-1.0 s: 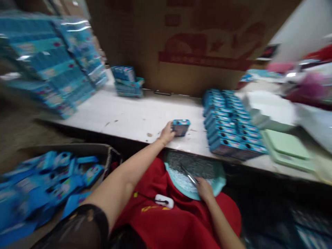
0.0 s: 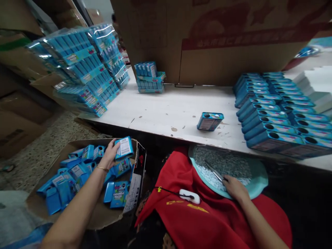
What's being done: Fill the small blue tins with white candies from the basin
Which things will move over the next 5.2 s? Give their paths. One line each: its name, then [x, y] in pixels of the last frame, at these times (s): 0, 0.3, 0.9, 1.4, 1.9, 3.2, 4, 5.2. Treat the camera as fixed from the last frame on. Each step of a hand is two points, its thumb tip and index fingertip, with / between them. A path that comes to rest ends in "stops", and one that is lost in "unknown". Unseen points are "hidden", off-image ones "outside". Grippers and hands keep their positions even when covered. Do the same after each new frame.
small blue tin: [123, 147] [158, 163] [179, 181] [197, 154] [212, 155] [202, 152] [210, 157] [204, 153]
narrow metal scoop: [215, 173] [215, 172] [226, 168] [216, 170] [239, 163] [217, 168] [230, 161] [221, 168]
left hand: [123, 143]/[121, 138] [157, 158]/[156, 152] [174, 179]/[184, 174] [200, 156]/[195, 147] [211, 160]/[210, 151] [203, 157]/[199, 147] [208, 161]/[211, 152] [204, 158]/[201, 149]
right hand: [224, 180]/[219, 179] [225, 180]/[219, 177] [235, 177]/[231, 175] [224, 175]/[218, 173] [257, 174]/[245, 170] [228, 173]/[223, 171] [252, 170]/[240, 166] [233, 173]/[227, 171]

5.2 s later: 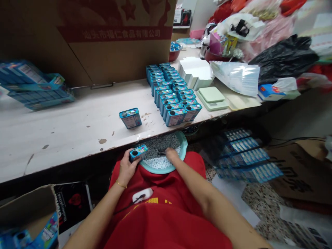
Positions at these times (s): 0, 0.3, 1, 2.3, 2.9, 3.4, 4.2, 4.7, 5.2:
small blue tin: [139, 153] [138, 153] [144, 153] [135, 156] [143, 153] [139, 155] [134, 118] stops
narrow metal scoop: [162, 153] [160, 152] [156, 150] [157, 156] [153, 150] [153, 149] [164, 160] [160, 162] [163, 161]
left hand: [140, 158]/[135, 150] [139, 157]/[134, 150] [144, 158]/[143, 148] [137, 160]/[131, 153] [142, 159]/[141, 149] [140, 160]/[138, 151] [135, 125]/[126, 114] [24, 216]/[9, 211] [2, 248]/[17, 220]

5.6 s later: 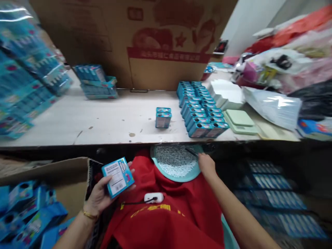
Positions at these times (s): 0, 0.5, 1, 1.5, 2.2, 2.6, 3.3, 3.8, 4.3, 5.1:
small blue tin: [118, 177] [154, 157] [162, 151] [168, 153] [166, 149] [156, 149] [166, 151] [165, 150] [156, 150] [163, 151]
narrow metal scoop: [193, 153] [189, 153] [185, 154] [180, 152] [192, 159] [174, 162] [178, 150] [182, 150] [179, 151] [176, 151]
left hand: [109, 173]/[121, 162] [154, 156]/[153, 151] [161, 156]/[160, 149] [166, 158]/[170, 150] [162, 153]/[164, 146] [157, 153]/[154, 146] [165, 155]/[168, 147] [162, 154]/[164, 147] [155, 153]/[153, 147] [162, 156]/[165, 148]

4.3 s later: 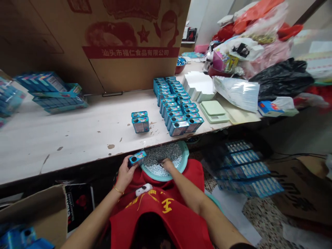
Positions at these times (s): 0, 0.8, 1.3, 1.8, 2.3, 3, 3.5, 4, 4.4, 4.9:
small blue tin: [137, 159] [146, 158] [146, 157] [138, 159] [145, 157] [146, 159] [151, 156] [138, 153] [137, 161] [148, 158]
narrow metal scoop: [160, 155] [156, 157] [159, 156] [160, 161] [163, 156] [165, 152] [168, 153] [165, 166] [166, 162] [159, 157]
left hand: [137, 163]/[134, 156] [146, 163]/[147, 154] [143, 164]/[145, 154] [138, 164]/[136, 156] [143, 163]/[142, 155] [142, 165]/[142, 156] [151, 161]/[150, 152] [137, 159]/[135, 151] [136, 166]/[134, 157] [143, 164]/[145, 154]

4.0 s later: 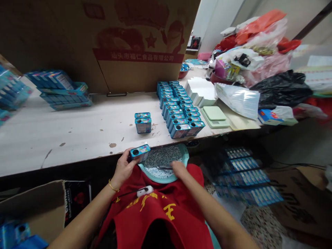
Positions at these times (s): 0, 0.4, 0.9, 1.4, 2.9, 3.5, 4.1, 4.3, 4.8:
small blue tin: [140, 153] [138, 160] [149, 158] [143, 133] [153, 93] stops
small blue tin: hidden hidden hidden hidden hidden hidden outside [83, 210] [122, 189]
narrow metal scoop: [165, 167] [167, 164] [160, 158] [174, 155] [148, 130] [151, 143] [160, 162] [153, 168] [172, 163]
left hand: [139, 159]/[137, 150] [137, 165]/[136, 157] [144, 164]/[147, 154] [143, 137]/[133, 124] [134, 114]/[130, 101] outside/[50, 247] outside [64, 227]/[75, 198] [116, 195]/[124, 176]
right hand: [176, 166]/[171, 166] [177, 165]/[172, 166] [174, 159]/[167, 157] [187, 159]/[179, 157] [159, 133]/[153, 130] [157, 147]/[158, 144] [166, 167]/[166, 163] [161, 171]/[159, 169] [179, 164]/[176, 165]

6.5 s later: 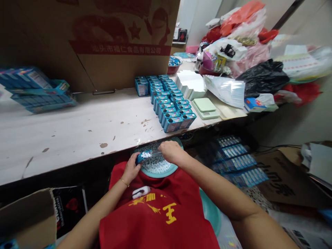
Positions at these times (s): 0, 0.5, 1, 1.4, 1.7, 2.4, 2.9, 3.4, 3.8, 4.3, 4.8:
small blue tin: [142, 158] [138, 156] [133, 156] [140, 158] [141, 159] [133, 158] [133, 157] [139, 158] [142, 159] [135, 157] [134, 156]
narrow metal scoop: [153, 154] [165, 156] [154, 158] [154, 153] [150, 154] [158, 159] [153, 157] [153, 154] [151, 156] [159, 154] hidden
left hand: [140, 164]/[142, 154] [136, 162]/[134, 154] [133, 162]/[129, 155] [139, 163]/[139, 154] [140, 164]/[140, 154] [132, 163]/[129, 156] [132, 163]/[128, 156] [138, 163]/[140, 153] [138, 165]/[140, 156] [134, 163]/[131, 155] [134, 162]/[130, 155]
right hand: [163, 150]/[161, 152] [172, 155]/[169, 157] [160, 158]/[156, 157] [168, 153]/[160, 153] [163, 152]/[159, 153] [167, 157]/[165, 158] [159, 159]/[155, 158] [167, 154]/[161, 156] [159, 152]/[157, 153] [166, 155]/[164, 156] unknown

